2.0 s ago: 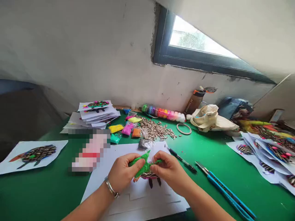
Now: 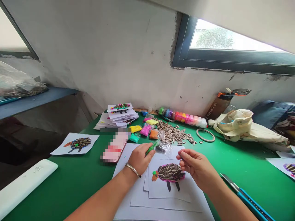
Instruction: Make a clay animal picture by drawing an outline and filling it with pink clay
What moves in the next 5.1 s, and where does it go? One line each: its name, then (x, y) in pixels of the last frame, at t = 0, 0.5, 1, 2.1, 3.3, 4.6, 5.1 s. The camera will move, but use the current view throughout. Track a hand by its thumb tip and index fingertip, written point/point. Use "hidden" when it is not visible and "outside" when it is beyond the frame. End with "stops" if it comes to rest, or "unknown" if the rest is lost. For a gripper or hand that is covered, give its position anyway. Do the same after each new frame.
bag of green clay: (153, 148) (160, 153) (160, 149) stops
left hand: (154, 150)/(154, 144) (163, 158)/(162, 147) (178, 154)/(177, 151) (171, 155)/(172, 162) (174, 159)/(175, 169) (175, 162)/(173, 169) (177, 164)/(173, 169)
right hand: (181, 152)/(180, 153) (182, 146)/(180, 153) (180, 152)/(176, 160) (177, 160)/(171, 156) (175, 164)/(170, 161) (176, 164)/(173, 171) (176, 167)/(174, 172)

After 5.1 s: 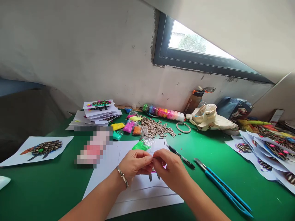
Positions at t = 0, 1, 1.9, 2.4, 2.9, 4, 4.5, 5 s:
left hand: (156, 156)/(154, 162) (153, 153)/(149, 151) (152, 152)/(149, 154) (152, 152)/(150, 152) (152, 152)/(150, 155) stops
right hand: (156, 159)/(154, 164) (164, 146)/(161, 146) (164, 146)/(161, 145) (166, 151)/(162, 151) (167, 157)/(161, 155) (168, 160)/(161, 162) (168, 163)/(161, 164) (170, 164)/(162, 165)

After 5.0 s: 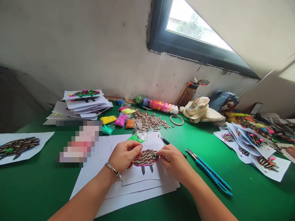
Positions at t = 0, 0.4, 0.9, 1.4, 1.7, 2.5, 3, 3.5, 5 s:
left hand: (144, 147)/(143, 149) (146, 147)/(143, 152) (144, 140)/(142, 158) (142, 143)/(141, 152) (142, 143)/(141, 153) (142, 144)/(141, 154) (141, 157)/(146, 161) (140, 162)/(147, 160) (141, 159)/(144, 161)
right hand: (162, 156)/(155, 158) (163, 154)/(157, 154) (140, 152)/(136, 153) (151, 156)/(144, 158) (148, 159)/(142, 161) (148, 160)/(147, 165) (148, 161)/(147, 166) (148, 162)/(146, 167) (149, 161)/(149, 166)

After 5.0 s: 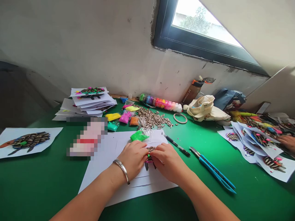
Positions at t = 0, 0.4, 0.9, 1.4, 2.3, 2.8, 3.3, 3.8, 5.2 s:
right hand: (153, 157)/(153, 162) (151, 157)/(151, 162) (151, 156)/(148, 160) (152, 154)/(151, 160) (151, 153)/(150, 158) (148, 155)/(146, 158) (147, 155)/(145, 157) (151, 157)/(147, 161) (165, 148)/(161, 152)

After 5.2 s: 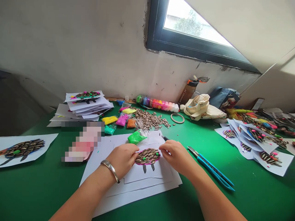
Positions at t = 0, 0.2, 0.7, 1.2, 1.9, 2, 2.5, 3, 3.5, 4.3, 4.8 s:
bag of green clay: (137, 138) (137, 138) (136, 137) (127, 132) (118, 131) (115, 136) (120, 134) stops
bag of pink clay: (122, 120) (122, 120) (122, 120) (122, 120) (121, 115) (123, 125) (139, 143) (139, 146) (141, 149) (139, 147) (137, 144)
small piece of pink clay: hidden hidden hidden hidden hidden hidden hidden hidden hidden (151, 149) (159, 145)
left hand: (136, 152)/(139, 155) (136, 148)/(138, 152) (132, 144)/(136, 136) (122, 139)/(125, 132) (123, 130)/(118, 120) (126, 131)/(119, 119) (146, 147)/(144, 141) (145, 149)/(144, 144) (147, 151)/(146, 148) (148, 150)/(144, 146) (144, 145)/(141, 142)
right hand: (163, 149)/(159, 154) (163, 147)/(158, 150) (161, 143)/(158, 148) (135, 121)/(134, 125) (132, 114)/(130, 116) (135, 121)/(134, 124) (150, 147)/(147, 140) (147, 151)/(145, 140) (147, 152)/(146, 152) (150, 152)/(154, 157) (151, 146)/(159, 149)

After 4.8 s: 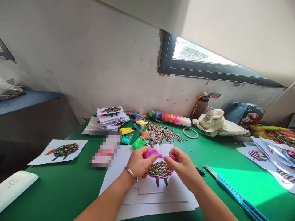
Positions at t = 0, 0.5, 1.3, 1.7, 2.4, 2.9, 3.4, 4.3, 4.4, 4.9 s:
bag of pink clay: (152, 153) (144, 143) (148, 143) (149, 142) (142, 145) stops
small piece of pink clay: (172, 157) (174, 151) hidden hidden hidden (160, 156) (160, 157) (163, 156) hidden hidden
left hand: (159, 155)/(156, 153) (146, 145)/(143, 139) (150, 148)/(151, 141) (153, 149)/(153, 144) (157, 152)/(158, 151) (162, 159)/(163, 154) (164, 159)/(165, 162) (165, 158)/(162, 162) (165, 158)/(163, 163) (165, 158)/(162, 165)
right hand: (165, 156)/(173, 160) (176, 146)/(175, 151) (172, 147)/(172, 150) (170, 149)/(169, 149) (165, 153)/(166, 158) (161, 155)/(158, 161) (162, 156)/(161, 159) (164, 161)/(159, 156) (164, 161)/(159, 161) (164, 162)/(161, 165)

